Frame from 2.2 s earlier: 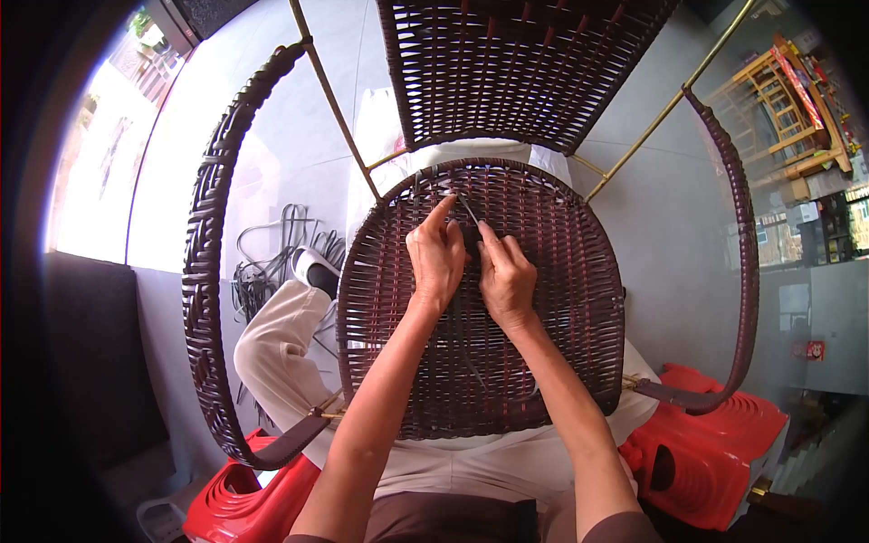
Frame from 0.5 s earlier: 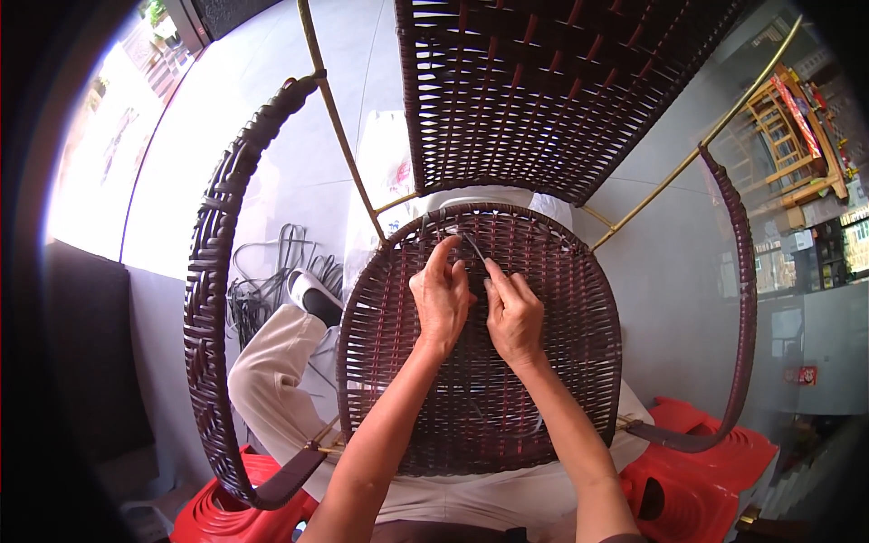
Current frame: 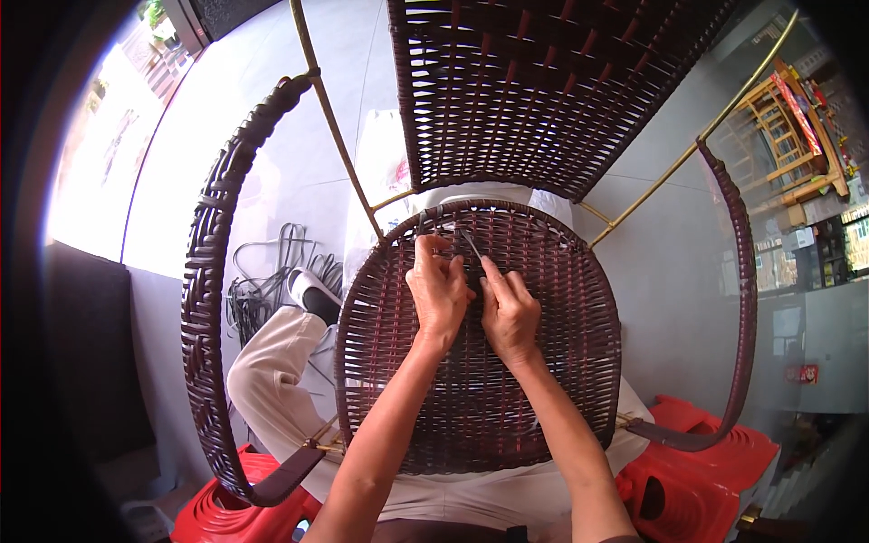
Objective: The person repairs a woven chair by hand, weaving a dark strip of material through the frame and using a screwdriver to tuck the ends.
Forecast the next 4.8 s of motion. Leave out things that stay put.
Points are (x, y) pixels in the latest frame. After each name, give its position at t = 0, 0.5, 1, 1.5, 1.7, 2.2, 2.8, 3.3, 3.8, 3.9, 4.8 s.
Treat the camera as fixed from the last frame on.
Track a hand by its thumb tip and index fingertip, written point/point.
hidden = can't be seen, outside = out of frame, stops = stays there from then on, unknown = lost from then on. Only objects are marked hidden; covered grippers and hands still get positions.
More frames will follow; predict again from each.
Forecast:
yellow and black screwdriver: (482, 261) (483, 261) (483, 261) (486, 266) (498, 262) (475, 231) (478, 227) (476, 230) (507, 241) (507, 242) (491, 250)
dark weaving strip: (462, 356) (461, 348) (466, 344) (472, 317) (481, 307) (487, 307) (492, 304) (496, 305) (501, 305) (500, 304) (493, 310)
left hand: (460, 258)/(447, 247) (462, 255)/(448, 252) (460, 269)/(457, 275) (457, 263)/(457, 270) (458, 264)/(458, 271) (460, 266)/(459, 272) (462, 266)/(459, 275) (460, 264)/(456, 273) stops
right hand: (486, 282)/(486, 258) (487, 278)/(487, 256) (487, 279)/(488, 257) (492, 284)/(492, 260) (500, 283)/(503, 259) (473, 236)/(474, 224) (469, 238)/(474, 230) (469, 241)/(472, 230) (507, 249)/(505, 231) (512, 252)/(508, 234) (480, 256)/(491, 255)

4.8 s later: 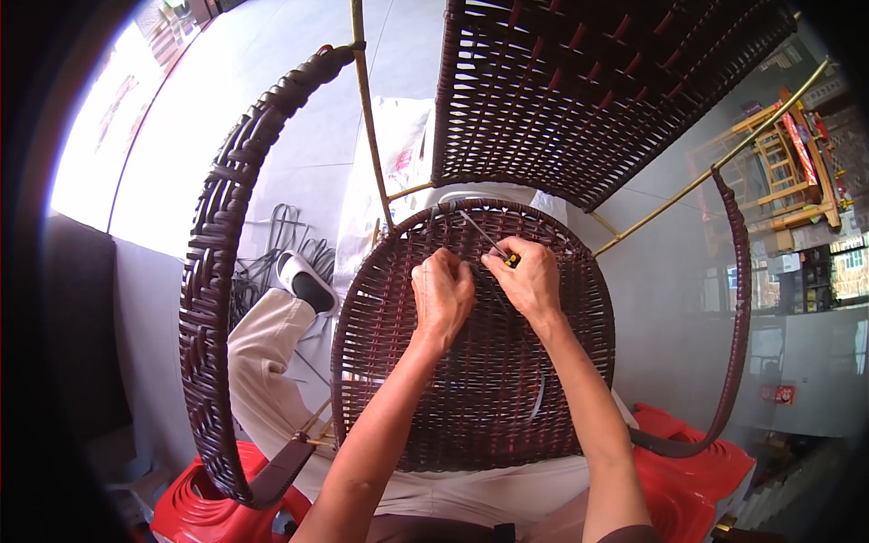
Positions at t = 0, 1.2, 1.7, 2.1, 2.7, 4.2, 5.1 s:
yellow and black screwdriver: (498, 250) (481, 305) (491, 263) (496, 263) (517, 247) (522, 223) (522, 226)
dark weaving strip: (494, 310) (459, 330) (477, 329) (466, 334) (493, 316) (503, 315) (501, 315)
right hand: (487, 255)/(497, 255) (459, 314)/(464, 307) (494, 279)/(495, 256) (493, 269)/(500, 250) (518, 248)/(516, 238) (527, 226)/(513, 227) (521, 232)/(515, 222)

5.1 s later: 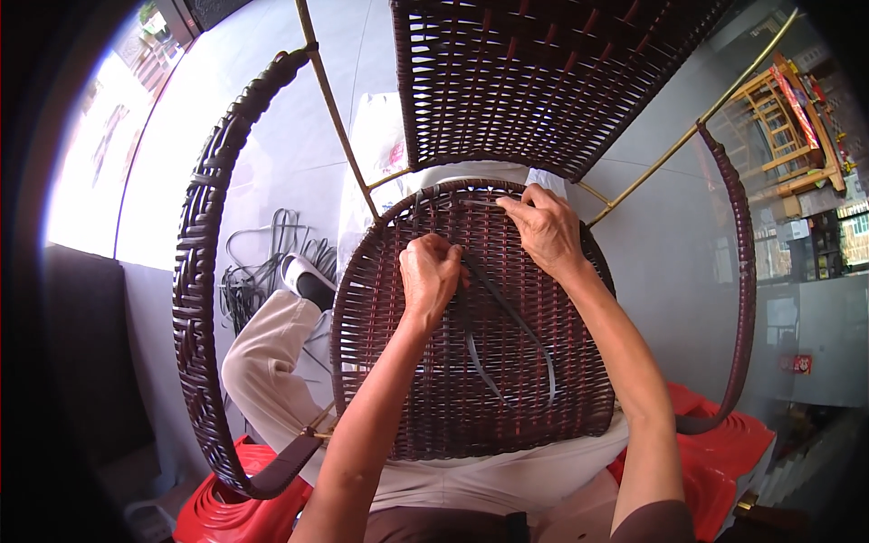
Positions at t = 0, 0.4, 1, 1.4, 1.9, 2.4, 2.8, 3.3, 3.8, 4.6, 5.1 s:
yellow and black screwdriver: (511, 204) (514, 206) (503, 208) (496, 206) (498, 209) (495, 209) (496, 210) (497, 211) (527, 213) hidden hidden
dark weaving strip: (497, 296) (498, 297) (498, 295) (500, 294) (499, 283) (487, 273) (488, 273) (486, 270) (482, 264) (467, 261) (461, 238)
left hand: (457, 245)/(455, 257) (457, 244)/(455, 257) (456, 245)/(455, 256) (455, 244)/(454, 255) (446, 235)/(437, 239) (446, 210)/(449, 203) (450, 213)/(450, 213) (445, 213)/(446, 215) (440, 206)/(446, 200) (471, 44)/(466, 24) (419, 244)/(428, 255)
right hand: (510, 210)/(503, 201) (522, 209)/(503, 199) (507, 210)/(497, 202) (499, 212)/(491, 203) (499, 217)/(492, 209) (498, 216)/(489, 208) (496, 217)/(490, 208) (494, 214)/(488, 206) (527, 218)/(521, 207) (545, 254)/(551, 235) (487, 184)/(475, 183)

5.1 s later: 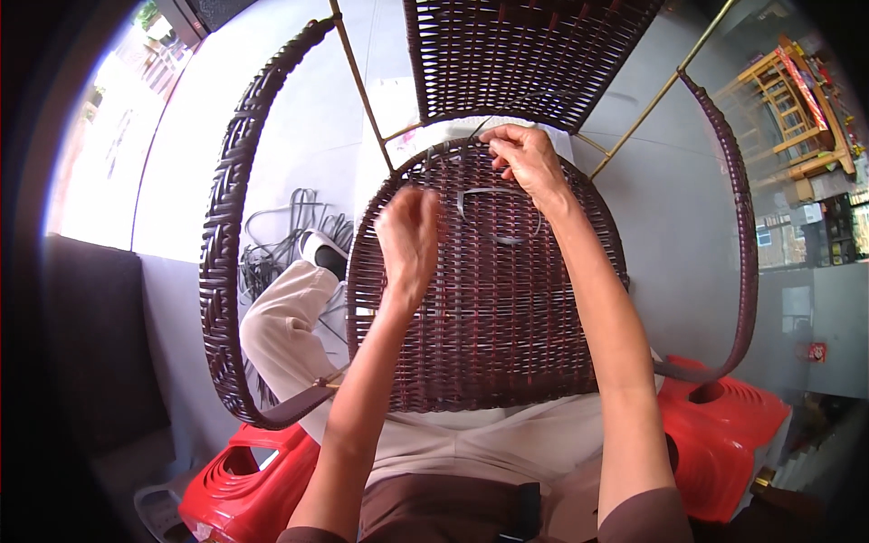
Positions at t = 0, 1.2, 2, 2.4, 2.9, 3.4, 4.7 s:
dark weaving strip: (468, 193) (487, 220) (460, 157) (468, 143) (484, 144) (470, 145) (477, 212)
left hand: (428, 191)/(438, 204) (489, 251)/(502, 233) (450, 176)/(458, 174) (464, 149)/(473, 151) (485, 144)/(480, 141) (455, 143)/(442, 122) (479, 209)/(473, 215)
right hand: (491, 142)/(480, 142) (534, 207)/(526, 211) (513, 180)/(505, 168) (500, 220)/(497, 213) (470, 177)/(481, 171) (482, 161)/(482, 157) (477, 235)/(471, 232)

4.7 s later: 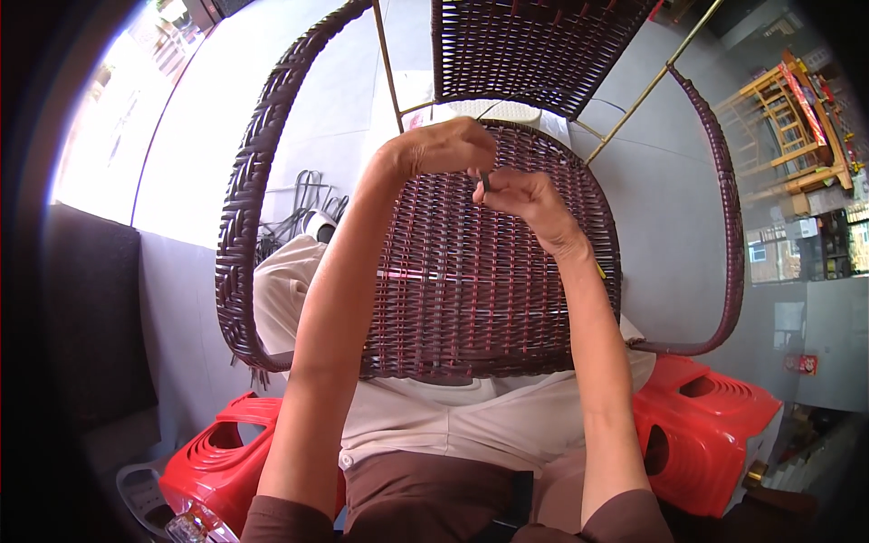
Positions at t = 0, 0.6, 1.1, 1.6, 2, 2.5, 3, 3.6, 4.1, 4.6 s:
dark weaving strip: (485, 179) (474, 157) (466, 191) (509, 90) (600, 36) (526, 126) (508, 121) (507, 122) (507, 111) (510, 101)
left hand: (487, 175)/(481, 183) (473, 186)/(477, 193) (461, 231)/(474, 244) (472, 192)/(479, 200) (466, 174)/(458, 184) (471, 174)/(466, 184) (473, 180)/(466, 178) (461, 181)/(461, 179) (467, 180)/(458, 172) (464, 179)/(455, 171)
right hand: (484, 199)/(479, 196) (487, 150)/(481, 154) (476, 135)/(475, 133) (510, 85)/(502, 87) (556, 19)/(541, 23) (482, 136)/(483, 127) (481, 125)/(481, 125) (482, 114)/(480, 120) (482, 103)/(479, 107) (479, 91)/(477, 94)

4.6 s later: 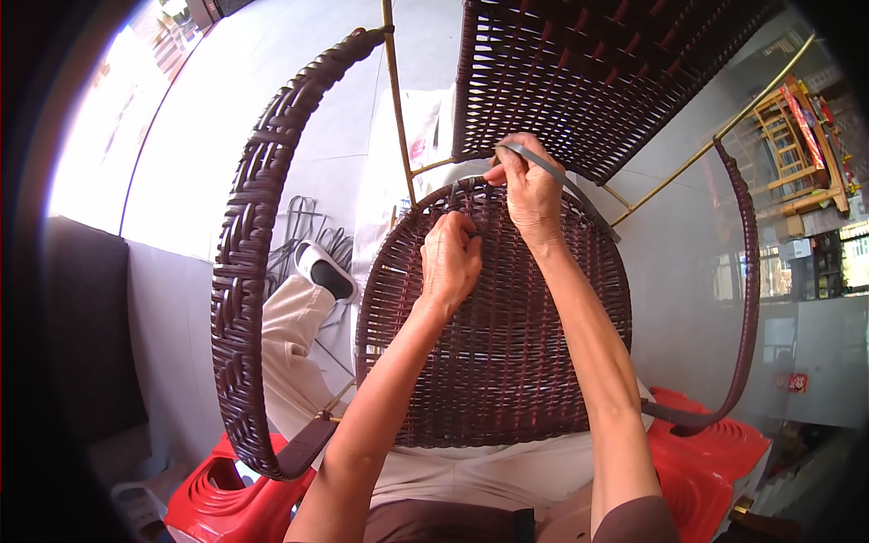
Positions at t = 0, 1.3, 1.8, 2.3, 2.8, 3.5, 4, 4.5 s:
yellow and black screwdriver: (603, 329) (603, 329) (603, 329) (603, 329) (603, 329) (603, 329) (603, 329) (589, 305)
dark weaving strip: (534, 157) (666, 293) (505, 405) (488, 361) (485, 342) (483, 294) (492, 301) (490, 218)
left hand: (475, 240)/(466, 230) (456, 299)/(461, 289) (516, 378)/(526, 359) (489, 383)/(498, 387) (436, 431)/(448, 439) (490, 202)/(499, 216) (480, 216)/(486, 231) (486, 207)/(494, 235)
right hand: (502, 147)/(498, 149) (838, 394)/(822, 379) (497, 457)/(498, 454) (487, 443)/(483, 443) (514, 206)/(514, 173) (460, 314)/(458, 306) (567, 288)/(567, 274) (588, 312)/(594, 303)

